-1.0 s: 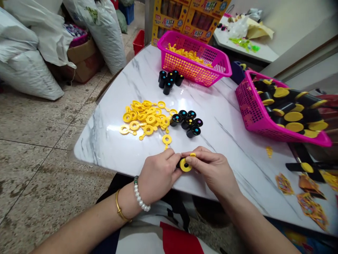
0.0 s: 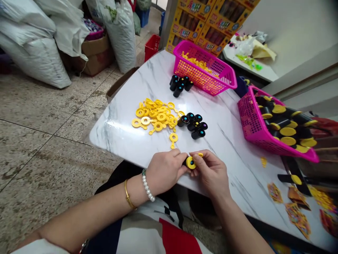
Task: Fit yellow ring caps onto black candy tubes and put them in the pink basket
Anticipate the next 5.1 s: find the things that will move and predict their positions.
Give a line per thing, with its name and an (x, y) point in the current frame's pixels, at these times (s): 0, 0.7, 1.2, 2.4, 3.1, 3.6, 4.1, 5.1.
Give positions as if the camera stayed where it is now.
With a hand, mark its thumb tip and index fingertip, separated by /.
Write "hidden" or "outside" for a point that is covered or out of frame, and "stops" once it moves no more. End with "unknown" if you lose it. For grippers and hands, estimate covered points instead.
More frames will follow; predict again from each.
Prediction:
black candy tube: (186, 162) (185, 158) hidden (203, 163) hidden hidden hidden hidden
yellow ring cap: (191, 162) (190, 157) (191, 160) (209, 162) hidden hidden hidden hidden
black candy tube: (199, 134) (199, 134) (199, 134) (199, 134) (199, 134) (170, 157) (167, 156) (174, 158)
yellow ring cap: (174, 138) (174, 138) (174, 138) (174, 138) (174, 138) (174, 138) (189, 153) (179, 156)
left hand: (188, 168)/(186, 160) (191, 164)/(191, 164) (185, 168)/(187, 164) (182, 172)/(188, 158) (183, 164)/(186, 155) (169, 162)/(176, 150) (167, 162)/(172, 152) (177, 161)/(176, 156)
right hand: (192, 156)/(190, 157) (193, 158)/(189, 157) (187, 161)/(187, 155) (211, 166)/(212, 158) (213, 133)/(220, 130) (181, 161)/(180, 152) (192, 153)/(190, 152) (178, 154)/(184, 154)

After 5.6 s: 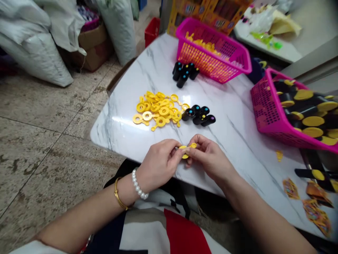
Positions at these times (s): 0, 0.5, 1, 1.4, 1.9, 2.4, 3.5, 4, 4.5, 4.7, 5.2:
black candy tube: (178, 150) (178, 154) (213, 141) (322, 98) hidden hidden hidden hidden hidden hidden hidden
yellow ring cap: (185, 151) (182, 153) (221, 141) (335, 96) hidden hidden hidden hidden hidden hidden hidden
black candy tube: (188, 114) (188, 114) (188, 114) (188, 114) (188, 114) (188, 114) (191, 117) (186, 153) (183, 154) (184, 155) (183, 150)
yellow ring cap: hidden hidden hidden hidden hidden (165, 131) (202, 147) (211, 159) (193, 157) (192, 155) (191, 152)
left hand: (185, 152)/(185, 151) (183, 157)/(186, 151) (176, 162)/(178, 140) (162, 132)/(159, 127) unknown
right hand: (184, 150)/(192, 148) (181, 150)/(190, 148) (223, 143)/(222, 136) (309, 98)/(325, 90) (303, 82)/(309, 84) (285, 139)/(275, 134) (202, 161)/(202, 147) (207, 163)/(204, 153) (198, 154)/(197, 153) (192, 150)/(196, 150) (190, 149)/(196, 151)

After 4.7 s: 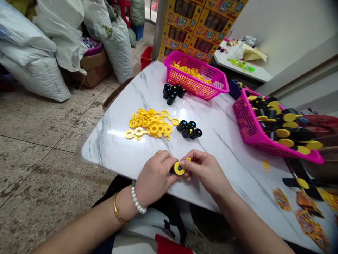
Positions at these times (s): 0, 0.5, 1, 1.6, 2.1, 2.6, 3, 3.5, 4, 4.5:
black candy tube: (174, 168) (173, 164) (176, 171) (179, 175) (295, 123) hidden hidden hidden hidden hidden
yellow ring cap: (180, 168) (179, 165) (181, 169) (186, 176) (303, 118) hidden hidden hidden hidden hidden
black candy tube: (196, 133) (196, 133) (196, 133) (196, 133) (196, 133) (200, 139) (151, 164) (149, 166) (160, 169) (158, 170)
yellow ring cap: hidden hidden hidden hidden hidden hidden hidden (167, 140) (173, 175) (160, 170)
left hand: (181, 174)/(179, 167) (180, 168)/(179, 172) (180, 175)/(183, 164) (172, 180)/(179, 169) (146, 142)/(148, 134) (159, 158)/(161, 145) (158, 168)/(160, 159) (153, 172)/(153, 157) (161, 174)/(162, 162) (161, 176)/(161, 168)
right hand: (178, 163)/(184, 163) (177, 162)/(184, 164) (188, 161)/(187, 168) (187, 178)/(186, 167) (287, 117)/(290, 117) (200, 144)/(201, 137) (169, 152)/(164, 146) (165, 143)/(165, 130) (173, 170)/(172, 168) (159, 162)/(165, 165)

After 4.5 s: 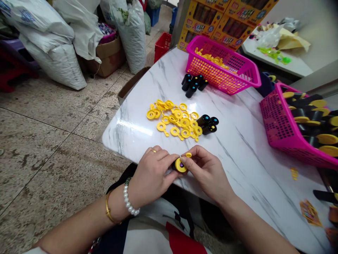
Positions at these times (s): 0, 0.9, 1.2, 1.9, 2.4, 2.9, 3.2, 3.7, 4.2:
black candy tube: (176, 165) (176, 167) (175, 166) (175, 166) outside hidden hidden hidden hidden
yellow ring cap: (181, 165) (182, 166) (181, 166) (180, 166) outside hidden hidden hidden hidden
black candy tube: (210, 129) (210, 129) (210, 129) (210, 129) (210, 129) (210, 129) (210, 129) (212, 134) (176, 157)
left hand: (181, 172)/(179, 163) (181, 170)/(183, 163) (182, 169)/(182, 168) (171, 170)/(176, 168) (157, 129)/(153, 121) (167, 135)/(167, 128) (217, 147)/(203, 134) (213, 140)/(208, 134) (176, 163)/(176, 153)
right hand: (181, 158)/(186, 161) (183, 168)/(188, 162) (181, 166)/(185, 160) (181, 175)/(180, 168) (332, 130)/outside (293, 125)/(298, 118) (229, 137)/(223, 132) (222, 145)/(218, 142) (191, 141)/(190, 131)

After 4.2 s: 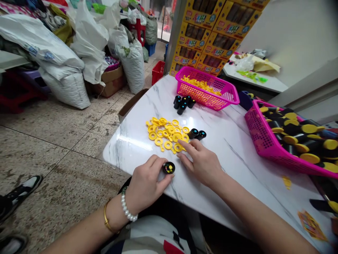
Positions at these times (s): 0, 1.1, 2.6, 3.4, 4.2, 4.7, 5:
black candy tube: (168, 168) (172, 170) (174, 169) (245, 141) hidden hidden hidden
yellow ring cap: (180, 148) (177, 169) (179, 168) (253, 144) hidden hidden hidden
black candy tube: (193, 133) (193, 133) (193, 133) (193, 133) (193, 133) (194, 131) (187, 141)
yellow ring cap: hidden hidden hidden hidden (178, 153) (183, 164) (201, 168)
left hand: (168, 174)/(168, 164) (175, 177)/(174, 169) (180, 176)/(179, 166) (169, 171)/(170, 153) (162, 149)/(163, 145) (198, 137)/(195, 129) (191, 148)/(192, 140)
right hand: (182, 153)/(181, 144) (173, 163)/(174, 162) (187, 160)/(183, 160) (249, 148)/(252, 141) (187, 168)/(186, 151) (185, 172)/(185, 160) (199, 170)/(200, 167)

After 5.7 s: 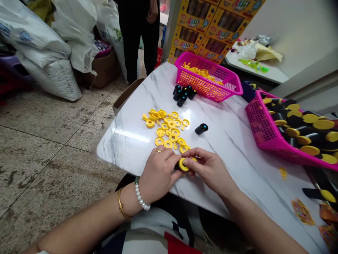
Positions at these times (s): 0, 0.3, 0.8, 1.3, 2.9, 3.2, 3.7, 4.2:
black candy tube: (178, 164) (179, 165) (177, 165) (181, 164) (299, 107) hidden hidden hidden
yellow ring cap: (184, 164) (184, 164) (183, 164) (186, 164) (309, 103) hidden hidden hidden
black candy tube: (202, 128) (202, 128) (202, 128) (202, 128) (202, 128) (202, 128) (205, 134) (173, 165)
left hand: (184, 170)/(182, 162) (184, 170)/(180, 164) (185, 168)/(184, 159) (185, 158)/(184, 175) (147, 149)/(145, 138) (153, 150)/(152, 142) (150, 152)/(153, 145) (176, 172)/(177, 154)
right hand: (184, 160)/(183, 157) (182, 160)/(184, 159) (181, 160)/(187, 161) (184, 156)/(187, 157) (307, 100)/(318, 98) (233, 86)/(231, 88) (206, 139)/(201, 135) (181, 147)/(184, 140)

